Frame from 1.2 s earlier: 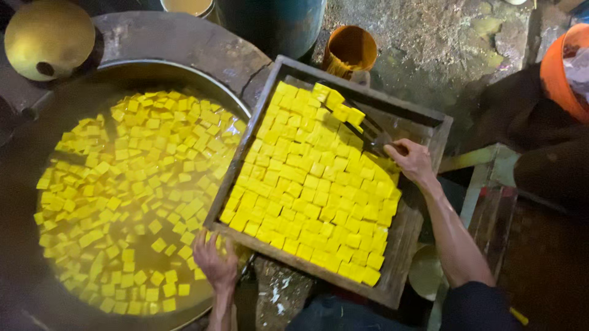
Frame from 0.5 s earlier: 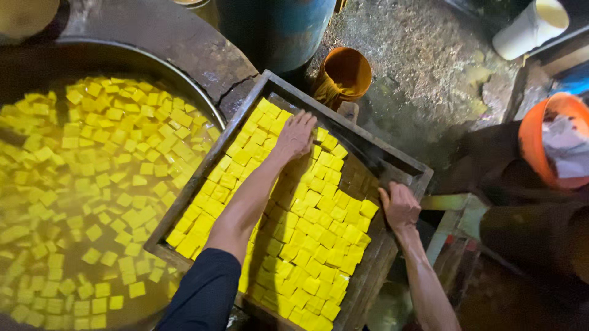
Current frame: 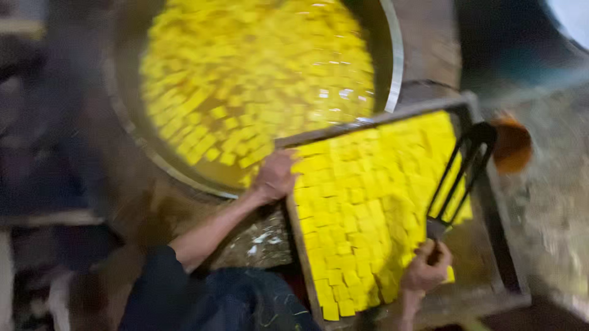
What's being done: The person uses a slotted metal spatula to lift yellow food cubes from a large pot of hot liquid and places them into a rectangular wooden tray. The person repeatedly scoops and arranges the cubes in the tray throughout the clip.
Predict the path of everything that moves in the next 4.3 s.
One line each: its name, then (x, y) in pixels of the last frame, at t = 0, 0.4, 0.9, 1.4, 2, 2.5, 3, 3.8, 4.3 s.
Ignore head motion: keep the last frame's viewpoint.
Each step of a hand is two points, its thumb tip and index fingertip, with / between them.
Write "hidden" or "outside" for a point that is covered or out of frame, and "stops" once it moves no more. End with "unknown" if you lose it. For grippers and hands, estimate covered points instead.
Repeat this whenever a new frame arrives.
slotted metal spatula: (452, 196) (247, 151) (234, 123) (218, 120) (234, 120) (235, 118) (214, 112) (316, 152) (454, 306)
row of yellow food cubes: hidden hidden hidden (211, 89) (224, 91) (224, 106) (205, 95) (315, 129) (456, 275)
left hand: (299, 173)/(299, 155) (218, 181)/(208, 165) (226, 192)/(214, 178) (223, 202)/(213, 184) (224, 199)/(214, 186) (223, 197)/(213, 184) (224, 203)/(215, 187) (207, 194)/(197, 176) (238, 184)/(234, 171)
right hand: (428, 240)/(434, 240) (264, 175)/(270, 182) (240, 133)/(253, 138) (219, 134)/(225, 146) (239, 144)/(246, 148) (236, 133)/(250, 135) (214, 121)/(227, 130) (321, 200)/(327, 199) outside

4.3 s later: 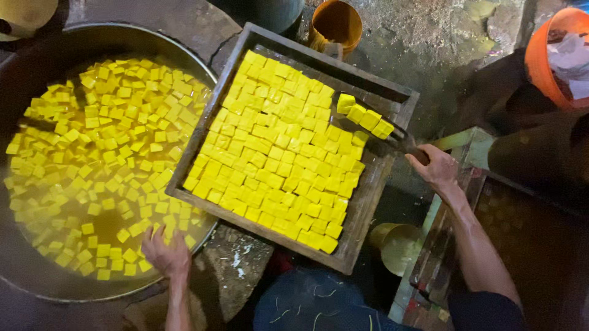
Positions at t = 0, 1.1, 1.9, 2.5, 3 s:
slotted metal spatula: (387, 134) (430, 164) (428, 164) (414, 159) (378, 154)
row of yellow food cubes: (364, 117) (352, 125) (349, 130) (361, 123) (361, 123)
left hand: (177, 229)/(164, 226) (381, 133)/(381, 117) (378, 124)/(370, 113) (346, 125)/(349, 101) (291, 179)/(288, 165)
right hand: (409, 157)/(419, 149) (442, 210)/(447, 200) (439, 217)/(443, 206) (423, 211)/(422, 201) (388, 192)/(385, 194)

